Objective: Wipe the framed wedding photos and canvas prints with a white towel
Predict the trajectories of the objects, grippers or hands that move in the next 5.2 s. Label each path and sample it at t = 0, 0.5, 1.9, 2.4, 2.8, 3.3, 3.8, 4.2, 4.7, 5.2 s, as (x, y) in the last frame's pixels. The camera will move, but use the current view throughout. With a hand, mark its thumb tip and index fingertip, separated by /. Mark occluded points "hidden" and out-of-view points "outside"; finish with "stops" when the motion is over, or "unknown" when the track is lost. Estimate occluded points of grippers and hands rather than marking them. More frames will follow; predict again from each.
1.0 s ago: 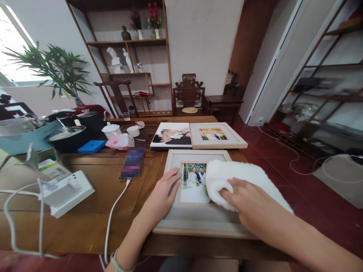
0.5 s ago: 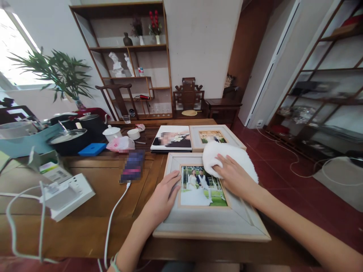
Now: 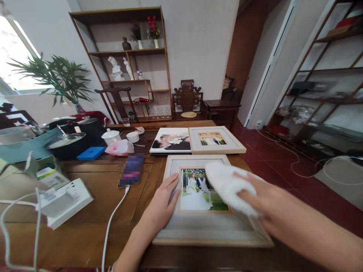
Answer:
white towel: (231, 185) (225, 163) (235, 188) (227, 174) (232, 204) (220, 169) (219, 200) (212, 164) (214, 210) (197, 173)
left hand: (180, 190)/(181, 178) (180, 190)/(183, 178) (181, 191)/(185, 180) (181, 191)/(184, 180) (181, 191)/(183, 180) (180, 191)/(183, 180) (180, 190)/(184, 180) (179, 189)/(183, 179) (179, 190)/(185, 179) (172, 183)/(175, 169)
right hand: (261, 204)/(233, 194) (234, 183)/(212, 176) (246, 217)/(221, 205) (226, 194)/(210, 188) (237, 240)/(212, 225) (215, 188)/(202, 182) (219, 232)/(197, 218) (207, 184)/(194, 178) (218, 244)/(195, 227) (190, 195)/(179, 190)

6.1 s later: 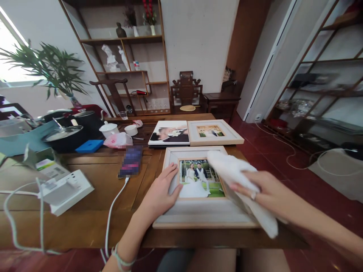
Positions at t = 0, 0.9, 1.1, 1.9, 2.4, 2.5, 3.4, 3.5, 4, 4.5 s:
white towel: (243, 185) (204, 150) (227, 150) (221, 150) (218, 149) (217, 154) (213, 152) (212, 160) (206, 192) (201, 159)
left hand: (181, 183)/(181, 169) (181, 183)/(182, 170) (181, 183)/(182, 170) (180, 182)/(181, 168) (180, 182)/(182, 169) (180, 181)/(182, 169) (178, 180)/(183, 169) (178, 180)/(182, 168) (175, 179)/(182, 169) (175, 179)/(182, 169)
right hand: (240, 187)/(237, 191) (209, 159)/(199, 163) (231, 160)/(221, 164) unknown

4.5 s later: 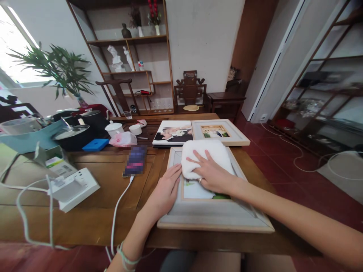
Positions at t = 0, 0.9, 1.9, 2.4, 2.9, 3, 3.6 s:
white towel: (206, 159) (207, 148) (234, 156) (230, 190) (214, 159) (212, 150) (215, 208)
left hand: (180, 179)/(186, 169) (179, 175)/(179, 161) (182, 178)/(187, 171) stops
right hand: (206, 179)/(190, 174) (198, 162)/(188, 155) (233, 171)/(218, 166) (230, 218)/(210, 212) (208, 177)/(198, 168) (210, 167)/(197, 159) (231, 246)/(193, 231)

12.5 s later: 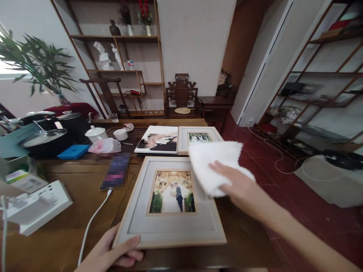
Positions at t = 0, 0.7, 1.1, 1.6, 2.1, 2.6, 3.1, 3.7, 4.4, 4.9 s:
white towel: (217, 166) (206, 172) (207, 173) (207, 170) (212, 164) (203, 158) (201, 164) (207, 167) stops
framed wedding photo, couple under golden arch: (172, 192) (172, 192) (174, 196) (177, 199) (175, 207) stops
left hand: (142, 233)/(138, 230) (138, 232)/(130, 226) (148, 194)/(145, 179) (151, 197)/(152, 184) (147, 198)/(152, 185) (148, 200)/(154, 187) (148, 202)/(157, 186) (149, 216)/(156, 199) (149, 224)/(156, 206) (151, 207)/(157, 190)
right hand: (230, 185)/(219, 190) (212, 193)/(199, 185) (211, 194)/(198, 185) (208, 186)/(201, 178) (214, 178)/(209, 171) (202, 173)/(194, 171) (199, 178)/(188, 172) (206, 183)/(195, 174) stops

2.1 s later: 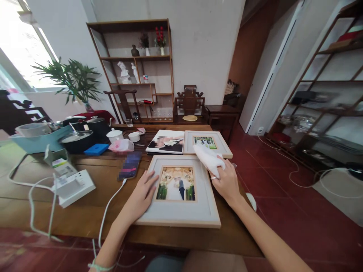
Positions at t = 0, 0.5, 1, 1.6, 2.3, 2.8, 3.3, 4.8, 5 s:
white towel: (212, 162) (204, 156) (203, 162) (208, 165) (209, 166) (209, 166) (208, 166) (208, 191) (201, 221)
left hand: (156, 186)/(160, 176) (156, 187)/(161, 178) (156, 188)/(164, 176) (157, 198)/(162, 186) (156, 204)/(163, 191) (158, 192)/(164, 179) (154, 203)/(161, 187) (155, 203)/(162, 185) (156, 203)/(164, 188)
right hand: (214, 174)/(209, 167) (203, 169)/(197, 167) (201, 174)/(192, 169) (207, 179)/(197, 171) (208, 179)/(198, 169) (208, 180)/(197, 170) (208, 180)/(198, 172) (208, 214)/(197, 207) (206, 259)/(188, 247)

